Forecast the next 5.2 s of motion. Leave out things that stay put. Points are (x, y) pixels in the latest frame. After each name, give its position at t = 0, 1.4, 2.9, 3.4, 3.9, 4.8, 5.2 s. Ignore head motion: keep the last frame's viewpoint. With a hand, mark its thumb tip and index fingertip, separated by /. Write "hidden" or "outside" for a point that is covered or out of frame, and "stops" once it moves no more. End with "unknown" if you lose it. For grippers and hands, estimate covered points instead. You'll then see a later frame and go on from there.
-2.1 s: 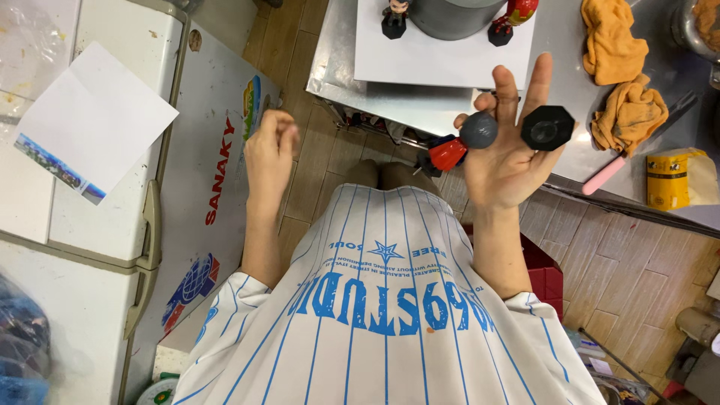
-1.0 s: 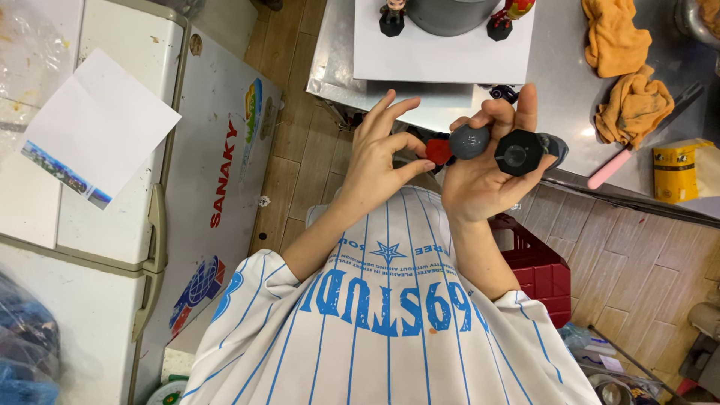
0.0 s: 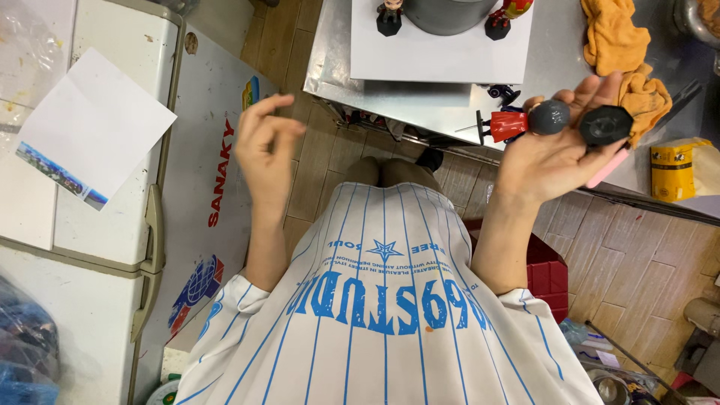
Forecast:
red-caped figurine with gray hair: (525, 121) (537, 126) (520, 68) stops
dark gray Black Panther figurine: (606, 126) (568, 147) (556, 81) (556, 81) (556, 81) (623, 11) (701, 7)
left hand: (305, 125)/(297, 128) (304, 125)/(321, 116) (388, 150)/(401, 104) (437, 158)/(432, 149) (366, 128)/(358, 127) (380, 131)/(365, 138) (506, 119)/(510, 90)
right hand: (624, 135)/(619, 81) (592, 140)/(579, 114) (466, 135)/(466, 123) (454, 151)/(434, 140) (566, 92)/(563, 88) (551, 67)/(570, 46) (534, 101)/(559, 57)

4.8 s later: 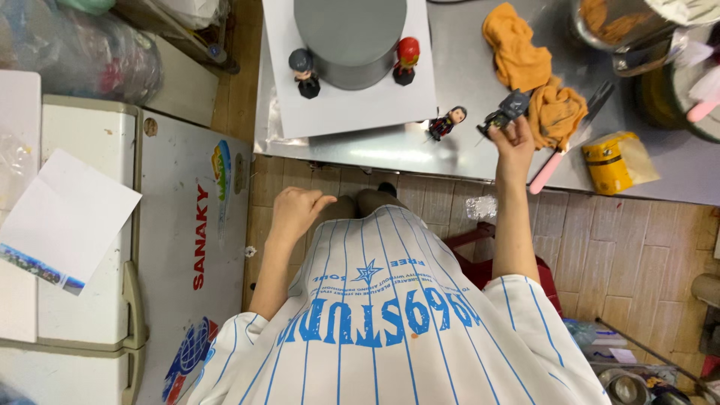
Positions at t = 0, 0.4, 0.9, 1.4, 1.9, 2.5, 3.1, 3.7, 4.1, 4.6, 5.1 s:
dark gray Black Panther figurine: (505, 113) (500, 150) (445, 180) (352, 174) (334, 171) outside outside outside outside outside (418, 7)
left hand: (333, 199)/(320, 205) (437, 192)/(437, 166) (424, 192)/(412, 151) (345, 157)/(344, 135) (315, 153)/(315, 134) (346, 161)/(346, 150) (345, 159)/(347, 152) (344, 160)/(348, 153) (345, 162)/(349, 155) (350, 164)/(353, 157) (350, 165)/(354, 158)
right hand: (490, 127)/(506, 106) (464, 172)/(481, 131) (458, 197)/(453, 145) (372, 211)/(372, 139) (348, 195)/(352, 154) outside outside (421, 4)/outside outside (431, 11)/outside (426, 17)/outside

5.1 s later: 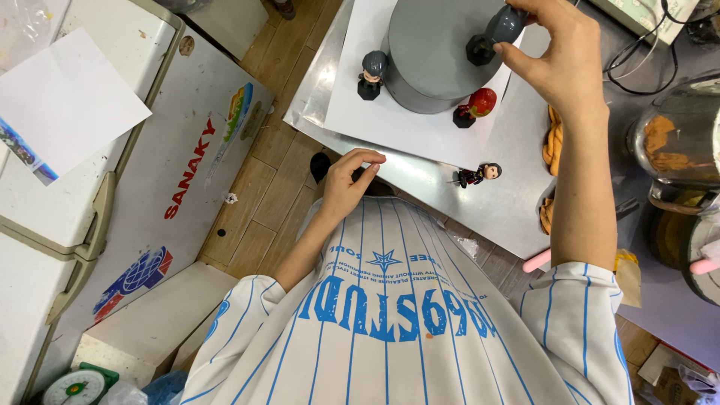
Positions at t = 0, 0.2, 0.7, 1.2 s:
red-caped figurine with gray hair: (478, 174) (478, 174) (478, 174) (493, 172)
dark gray Black Panther figurine: (495, 35) (493, 37) (478, 47) hidden
left hand: (377, 165)/(382, 159) (377, 166)/(382, 161) (429, 201)/(438, 186) (452, 163)/(462, 151)
right hand: (507, 50)/(515, 9) (507, 53)/(518, 12) (536, 149)/(546, 134) (490, 173)/(508, 166)

